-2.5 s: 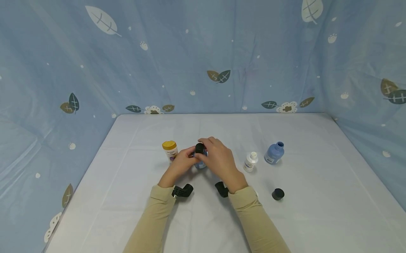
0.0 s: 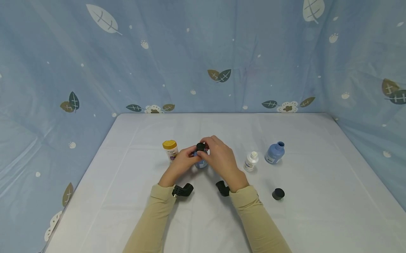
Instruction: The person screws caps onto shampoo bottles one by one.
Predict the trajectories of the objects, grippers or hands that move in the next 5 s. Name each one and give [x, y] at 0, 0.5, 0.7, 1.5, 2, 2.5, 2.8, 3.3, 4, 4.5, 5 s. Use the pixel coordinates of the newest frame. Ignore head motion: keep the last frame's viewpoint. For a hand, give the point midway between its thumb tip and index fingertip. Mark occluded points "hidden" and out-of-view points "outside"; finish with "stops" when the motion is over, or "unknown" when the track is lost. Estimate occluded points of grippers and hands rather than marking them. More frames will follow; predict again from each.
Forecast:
left hand: [201, 156] [202, 153] [203, 153] [202, 154] [202, 155] [203, 153] [203, 154] [202, 154] [204, 148] [202, 140] [203, 139]
right hand: [198, 149] [197, 149] [197, 148] [198, 149] [197, 149] [197, 150] [196, 148] [195, 149] [200, 143] [213, 130] [220, 132]

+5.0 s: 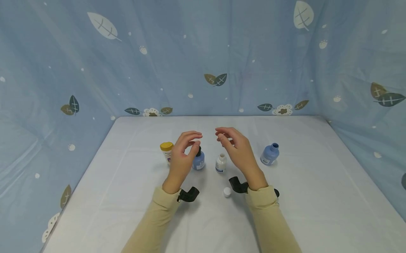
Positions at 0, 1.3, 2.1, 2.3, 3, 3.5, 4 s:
small white bottle cap: [227, 192] [227, 192] [226, 190] [226, 190] [225, 187] [225, 173] [224, 157]
left hand: [199, 140] [223, 155] stops
right hand: [216, 133] [225, 175] [223, 193] [222, 194] [223, 191] [224, 174] [224, 157]

